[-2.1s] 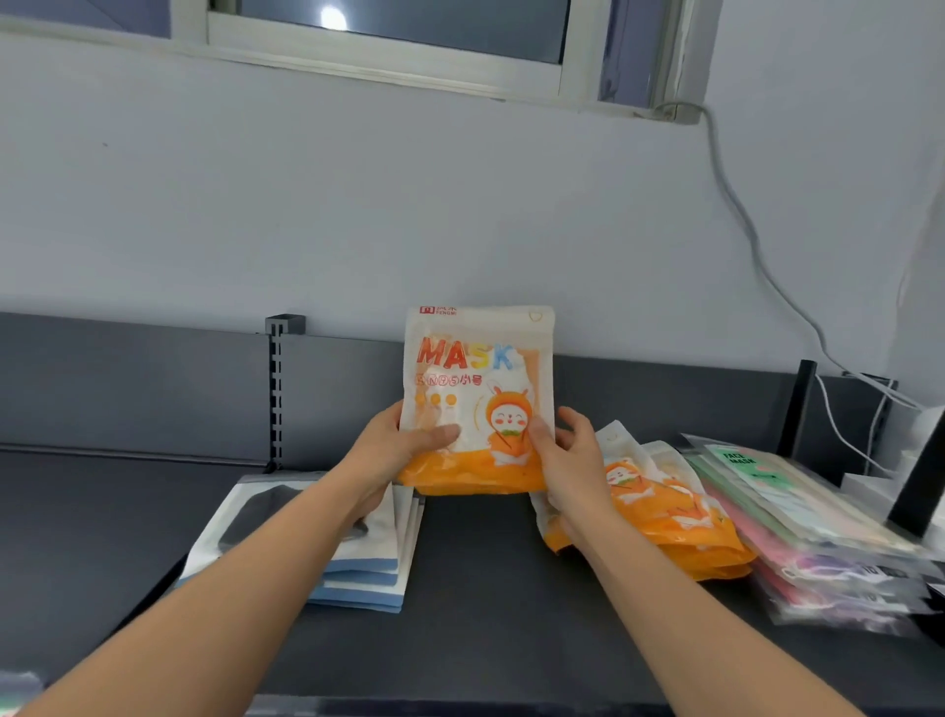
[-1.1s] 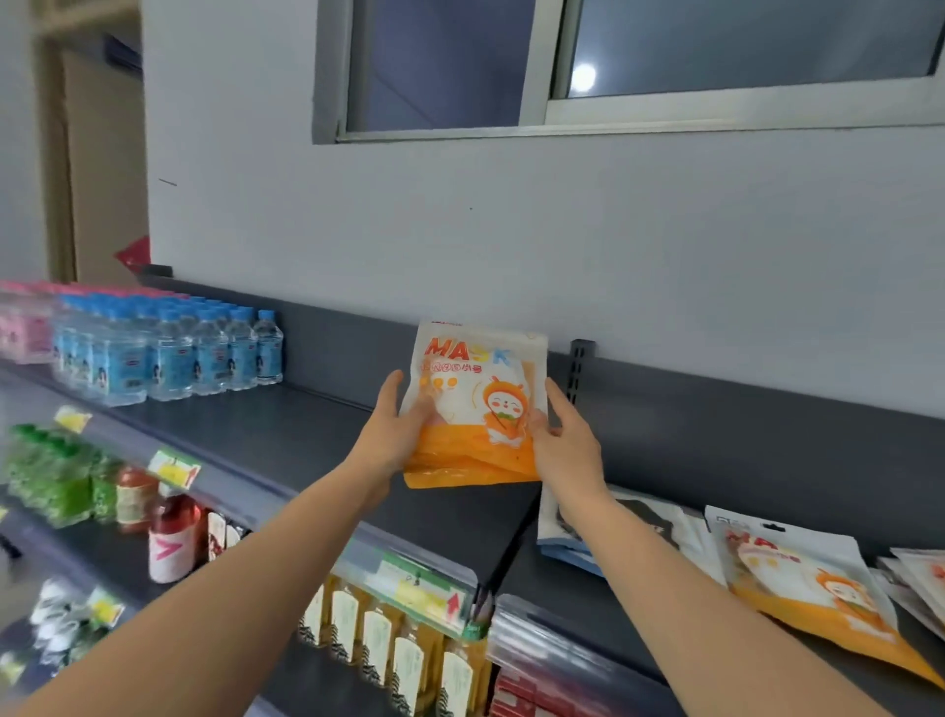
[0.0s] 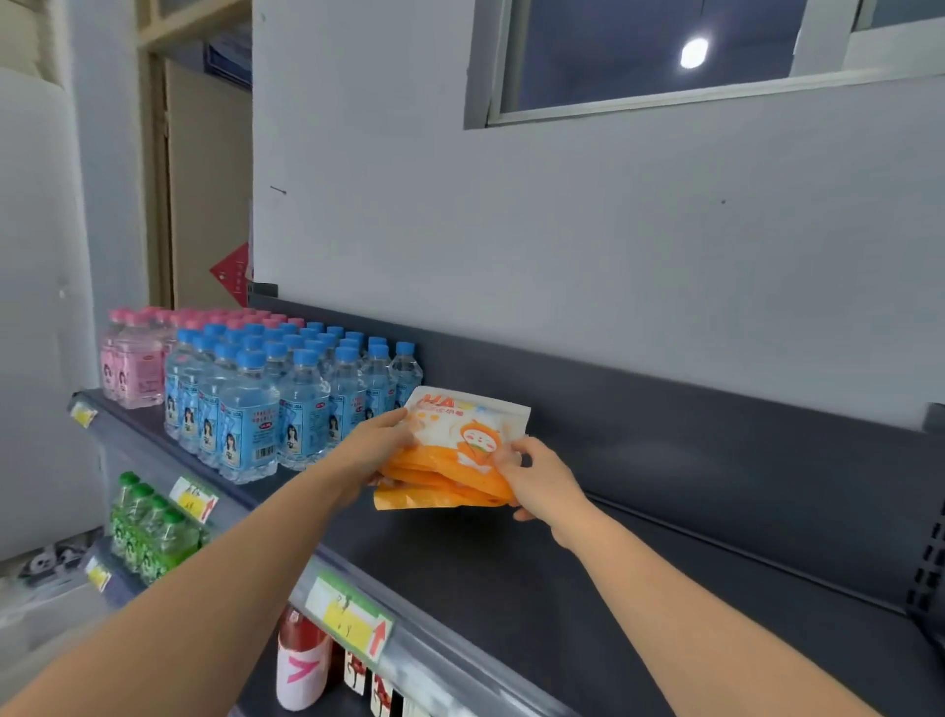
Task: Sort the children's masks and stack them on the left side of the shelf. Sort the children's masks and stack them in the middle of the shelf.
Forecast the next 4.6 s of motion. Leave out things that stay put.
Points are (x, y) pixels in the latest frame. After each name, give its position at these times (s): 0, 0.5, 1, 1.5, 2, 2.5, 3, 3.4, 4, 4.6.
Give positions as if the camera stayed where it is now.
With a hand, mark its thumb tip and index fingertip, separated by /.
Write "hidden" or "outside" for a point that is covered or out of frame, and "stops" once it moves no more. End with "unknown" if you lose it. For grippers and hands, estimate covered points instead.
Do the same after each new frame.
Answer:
stack of orange children's mask packs: (455, 449) (446, 457) (464, 467) (455, 464) (443, 477) (424, 441) stops
left hand: (415, 437)/(410, 412) (383, 426)/(394, 400) (403, 435)/(414, 401) (373, 483)/(408, 407) (459, 448)/(472, 418) (639, 513)/(644, 514) outside outside outside outside
right hand: (498, 444)/(506, 438) (437, 450)/(457, 446) (440, 434)/(467, 439) (431, 425)/(451, 438) (501, 462)/(530, 452) (734, 567)/(754, 569) outside outside outside unknown

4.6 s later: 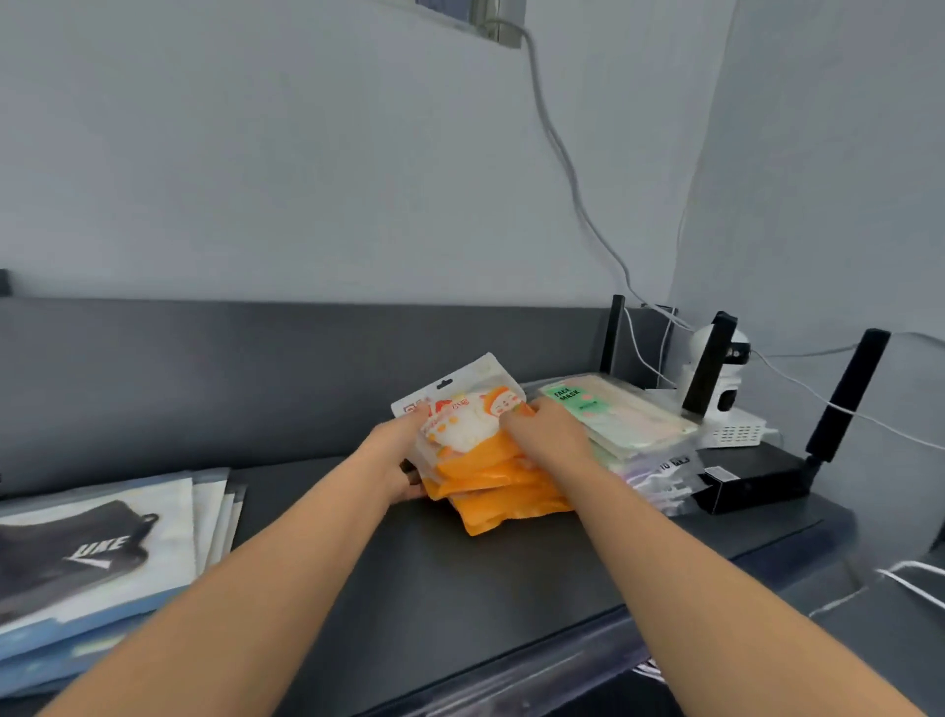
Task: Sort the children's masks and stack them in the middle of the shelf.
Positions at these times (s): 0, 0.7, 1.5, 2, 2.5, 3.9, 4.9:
stack of orange children's mask packs: (480, 448) (408, 421) (364, 416) (358, 388) (205, 386) outside outside
left hand: (437, 405)/(437, 429) (411, 421)/(388, 377) (353, 478)/(346, 415) (346, 405)/(325, 401) (112, 363)/(128, 415) unknown
right hand: (504, 411)/(510, 415) (428, 412)/(427, 419) (365, 478)/(378, 411) (372, 407)/(383, 392) (236, 385)/(248, 395) outside unknown

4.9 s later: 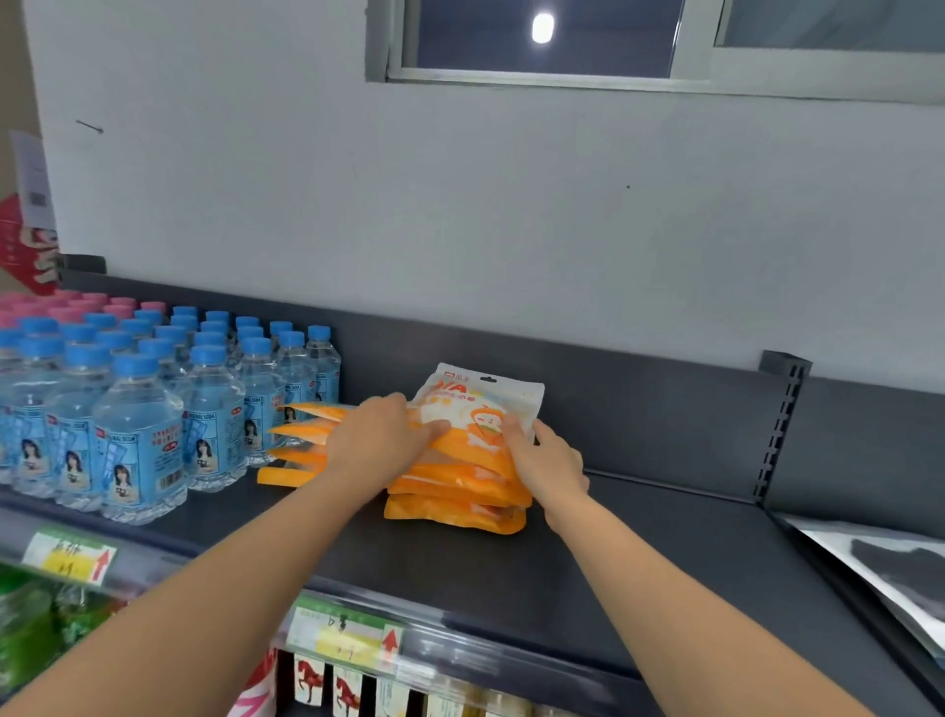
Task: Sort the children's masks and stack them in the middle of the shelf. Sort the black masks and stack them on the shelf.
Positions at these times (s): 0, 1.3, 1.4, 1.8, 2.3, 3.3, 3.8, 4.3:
stack of orange children's mask packs: (313, 441) (373, 446) (377, 447) (522, 435) stops
stack of orange children's mask packs: (465, 451) (463, 479) (462, 478) (480, 478) (456, 460) stops
stack of black mask packs: (893, 577) (893, 577) (893, 577) (893, 577) (893, 577) outside (938, 513) (781, 475)
left hand: (448, 414)/(406, 407) (386, 392)/(340, 425) (403, 393)/(368, 398) (540, 426)/(511, 431) (796, 528)/(744, 524) (919, 529)/(878, 475) (904, 568)/(855, 507) (750, 507)/(727, 483)
right hand: (504, 406)/(515, 419) (460, 416)/(459, 404) (485, 417)/(487, 404) (619, 466)/(619, 462) (918, 557)/(918, 552) outside outside (909, 514)/(902, 532)

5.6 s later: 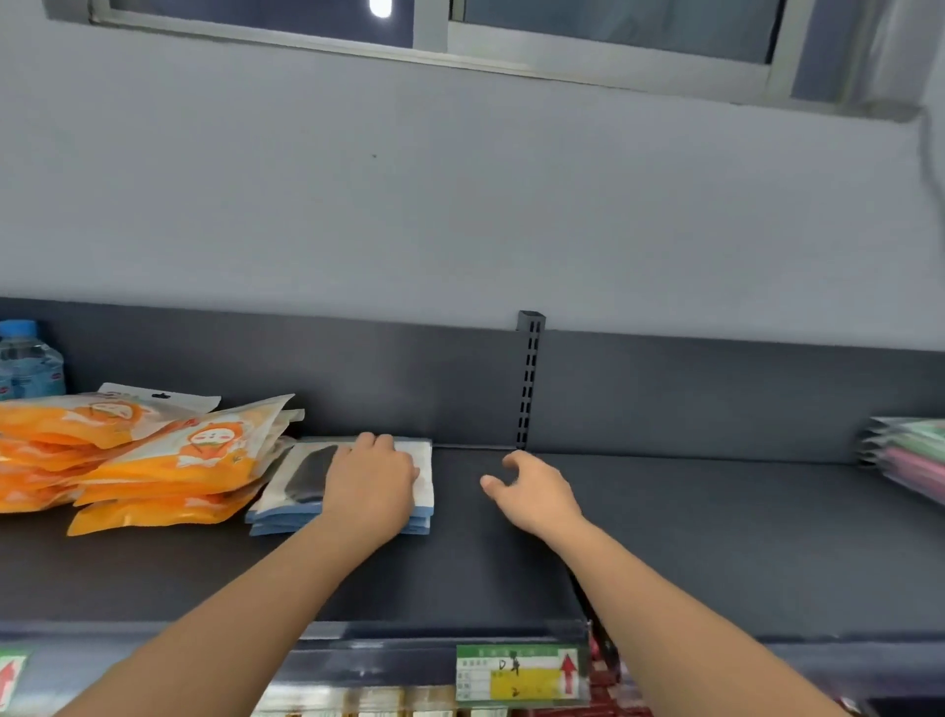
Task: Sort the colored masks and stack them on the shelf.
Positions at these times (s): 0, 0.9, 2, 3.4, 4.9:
stack of black mask packs: (340, 483) hidden hidden (316, 471) (316, 471)
stack of colored mask packs with green label: (911, 452) (911, 452) (903, 474) (752, 422) (496, 479)
left hand: (414, 463)/(402, 460) (938, 491)/(895, 491) outside (818, 445)/(777, 450) (489, 475)/(475, 460)
right hand: (484, 472)/(505, 456) outside outside (850, 450)/(832, 445) (535, 468)/(538, 496)

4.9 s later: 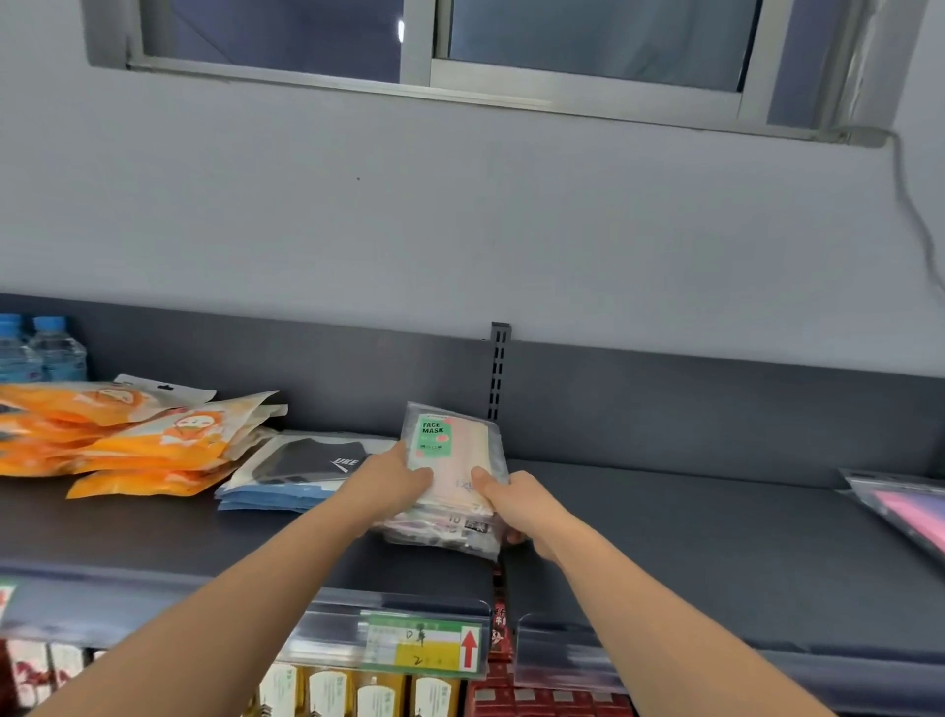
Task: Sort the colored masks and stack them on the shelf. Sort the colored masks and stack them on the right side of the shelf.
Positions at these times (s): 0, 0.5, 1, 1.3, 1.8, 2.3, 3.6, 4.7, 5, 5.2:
stack of colored mask packs with green label: (447, 476) (437, 481) (437, 513) stops
pink and purple mask packs: (908, 510) (908, 510) (908, 510) (908, 510) (908, 510) (930, 520) (899, 442) (579, 436) (460, 420) (442, 445)
left hand: (427, 468)/(422, 456) (417, 468)/(396, 455) (533, 451)/(515, 454) (697, 477)/(682, 478) (942, 530)/(911, 544) (910, 508)/(899, 510) (854, 477)/(842, 462) (535, 444)/(536, 465) (416, 410)/(412, 417) (411, 438)/(402, 433)
right hand: (476, 466)/(481, 494) (462, 466)/(479, 488) (606, 463)/(624, 458) (791, 493)/(806, 488) outside outside outside/(943, 487) (629, 447)/(620, 474) (506, 423)/(510, 463) (486, 436)/(484, 476)

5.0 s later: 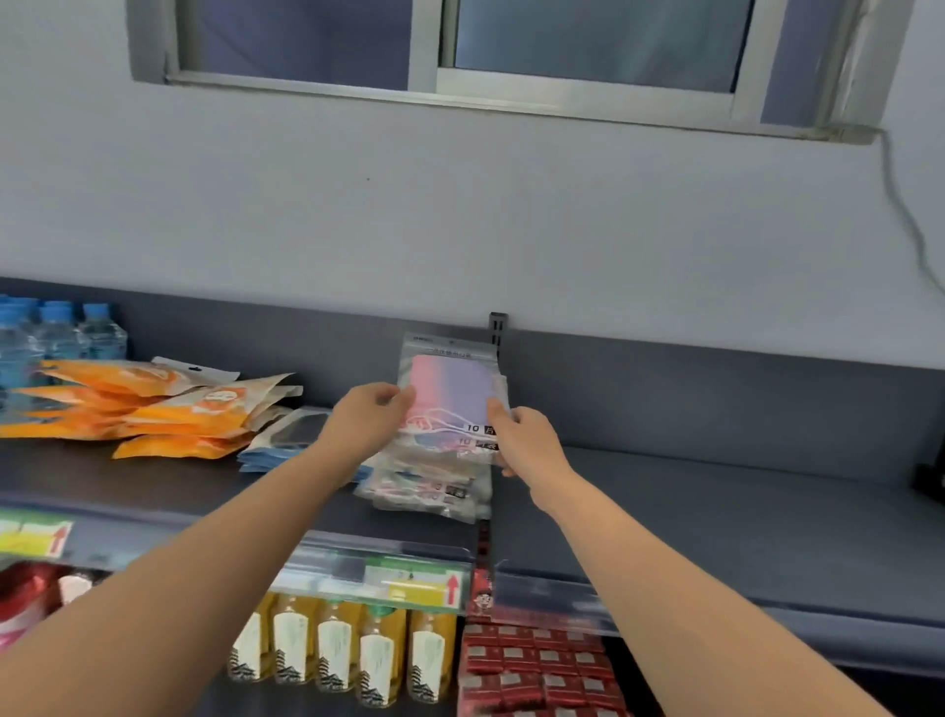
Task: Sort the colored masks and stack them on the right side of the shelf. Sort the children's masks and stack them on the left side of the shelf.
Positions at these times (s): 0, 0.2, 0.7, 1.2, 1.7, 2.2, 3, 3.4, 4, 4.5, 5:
pink and purple mask packs: (450, 395) (434, 418) (431, 415) (428, 413) (434, 408) (436, 410) (428, 409) (431, 409) (425, 411) (430, 406) (420, 407)
left hand: (410, 384)/(408, 392) (406, 410)/(401, 408) (418, 470)/(393, 411) (412, 496)/(393, 417) (404, 411)/(407, 431) (411, 405)/(404, 392) (414, 435)/(401, 395) (411, 434)/(400, 396) (402, 479)/(395, 397) (393, 487)/(399, 389) (356, 482)/(356, 387)
right hand: (491, 397)/(493, 433) (474, 410)/(471, 445) (456, 449)/(475, 421) (452, 445)/(474, 418) (474, 398)/(461, 425) (444, 435)/(484, 405) (435, 483)/(461, 400) (434, 460)/(467, 406) (438, 453)/(471, 396) (441, 498)/(465, 399) (407, 436)/(422, 384)

